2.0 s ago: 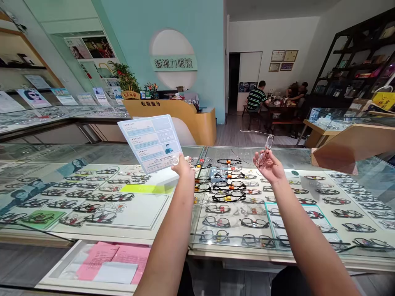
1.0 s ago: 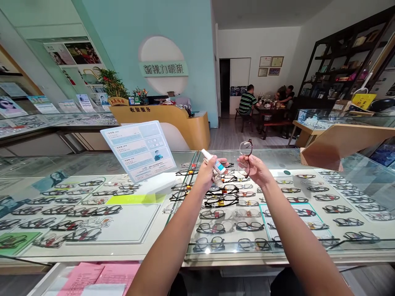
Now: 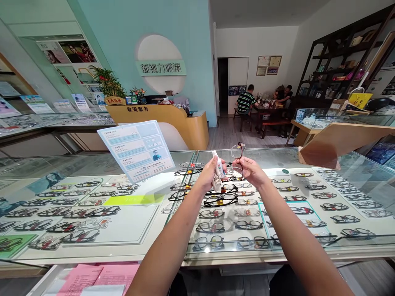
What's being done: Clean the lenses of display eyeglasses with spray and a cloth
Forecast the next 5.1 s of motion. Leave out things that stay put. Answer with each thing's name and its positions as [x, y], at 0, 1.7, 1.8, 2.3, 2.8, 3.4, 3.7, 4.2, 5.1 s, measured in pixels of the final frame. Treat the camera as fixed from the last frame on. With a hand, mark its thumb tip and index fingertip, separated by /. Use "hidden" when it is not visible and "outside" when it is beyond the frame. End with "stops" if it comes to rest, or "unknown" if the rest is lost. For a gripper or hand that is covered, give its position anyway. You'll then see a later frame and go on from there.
small white spray bottle: [218, 165] [175, 152] [168, 158] [169, 165] [169, 173] stops
cream cleaning cloth: [217, 183] hidden hidden hidden [199, 162] [225, 170] [229, 173] [232, 174] [233, 175]
left hand: [216, 155]/[224, 162] [182, 151]/[180, 155] [174, 158]/[172, 159] [176, 174]/[165, 167] [198, 159]/[189, 150] [226, 161]/[224, 162] [230, 163]/[230, 166] [235, 166]/[235, 165] [239, 169]/[239, 167]

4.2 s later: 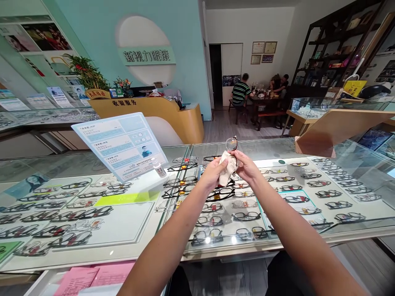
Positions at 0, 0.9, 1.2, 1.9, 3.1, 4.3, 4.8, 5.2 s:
cream cleaning cloth: [227, 168] [229, 169] [226, 170] [228, 169] [216, 163] [221, 161] [228, 165] [229, 165]
round tortoiseshell eyeglasses: [232, 153] [232, 151] [229, 152] [231, 151] [219, 159] [227, 156] [242, 149] [244, 148]
left hand: [230, 159]/[231, 158] [234, 163]/[235, 160] [230, 159]/[231, 158] [226, 156]/[231, 158] [224, 159]/[221, 157] [217, 152]/[222, 149] [225, 158]/[226, 159] [227, 161]/[222, 162]
right hand: [234, 153]/[232, 153] [234, 152]/[232, 154] [230, 155]/[224, 156] [233, 154]/[227, 154] [224, 166]/[221, 170] [233, 154]/[230, 161] [246, 146]/[243, 151] [248, 146]/[245, 151]

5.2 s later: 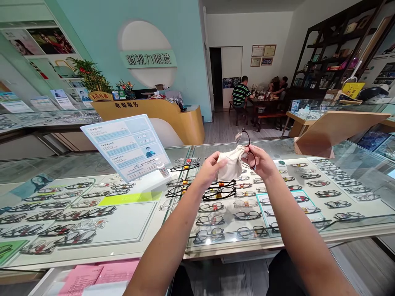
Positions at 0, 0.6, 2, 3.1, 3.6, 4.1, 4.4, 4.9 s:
cream cleaning cloth: [231, 164] [262, 194] [253, 201] stops
round tortoiseshell eyeglasses: [245, 148] [269, 139] [237, 161] [217, 100] [222, 101] [208, 98] [208, 102] [216, 104]
left hand: [229, 160]/[223, 161] [258, 194]/[260, 173] [236, 164]/[223, 148] [213, 111]/[175, 93] [219, 113]/[178, 92] [204, 111]/[160, 89] [203, 115]/[165, 93] [212, 115]/[185, 103]
right hand: [249, 146]/[246, 151] [274, 134]/[270, 138] [255, 143]/[245, 155] unknown

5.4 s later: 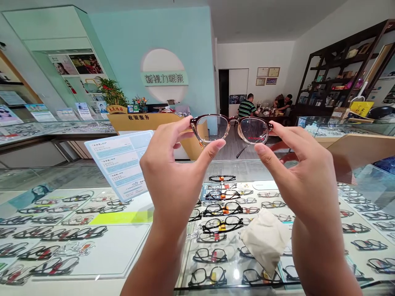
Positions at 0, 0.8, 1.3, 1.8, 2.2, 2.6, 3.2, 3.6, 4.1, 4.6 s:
round tortoiseshell eyeglasses: [233, 129] [240, 127] [235, 121] [241, 126] [239, 126] [234, 125] [237, 127] [240, 128] [234, 129] [232, 131]
left hand: [225, 142]/[202, 120] [228, 141]/[207, 121] [225, 136]/[198, 111] [233, 146]/[193, 112] [232, 145]/[191, 109] [230, 143]/[188, 106] [232, 145]/[196, 112] [234, 146]/[203, 115] [239, 143]/[195, 112] [230, 137]/[192, 122]
right hand: [259, 147]/[263, 124] [267, 146]/[278, 113] [268, 143]/[277, 102] [293, 123]/[279, 111] [283, 123]/[275, 116] [278, 126]/[269, 118] [281, 124]/[273, 120] [284, 123]/[276, 118] [278, 124]/[270, 120] [273, 126]/[265, 129]

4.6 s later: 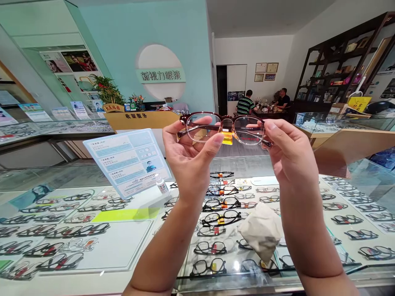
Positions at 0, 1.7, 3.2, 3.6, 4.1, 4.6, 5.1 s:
round tortoiseshell eyeglasses: [226, 128] [216, 146] [186, 177] stops
black-framed eyeglasses: hidden [184, 185] [184, 185] [185, 181] [231, 171] [235, 171] [230, 174]
right hand: [264, 122]/[258, 125] [211, 159]/[214, 161] [185, 183]/[188, 183] [186, 179]/[187, 181] [225, 174]/[228, 172] [241, 172]/[235, 170] [238, 177]/[230, 177]

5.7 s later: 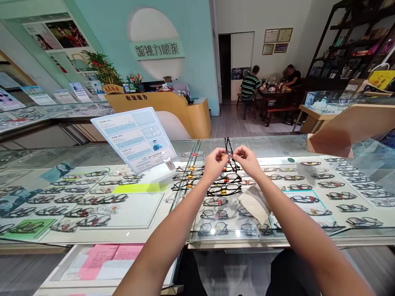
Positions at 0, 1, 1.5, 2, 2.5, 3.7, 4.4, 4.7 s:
small white spray bottle: [169, 163] [169, 163] [169, 163] [169, 163] hidden [221, 155] [228, 160] [220, 154]
black-framed eyeglasses: [230, 155] [223, 149] [247, 142] [262, 136] [258, 139] [231, 157] [238, 150] [233, 155]
left hand: [229, 156]/[227, 154] [208, 145]/[211, 139] [236, 159]/[234, 156] [191, 146]/[175, 133] [174, 161]/[168, 156] [222, 147]/[224, 156] [236, 159]/[229, 162] [226, 150]/[223, 158]
right hand: [232, 155]/[235, 155] [236, 156]/[236, 161] [251, 141]/[248, 142] [267, 133]/[264, 137] [262, 135]/[260, 139] [231, 156]/[235, 160] [239, 148]/[240, 153] [234, 154]/[236, 158]

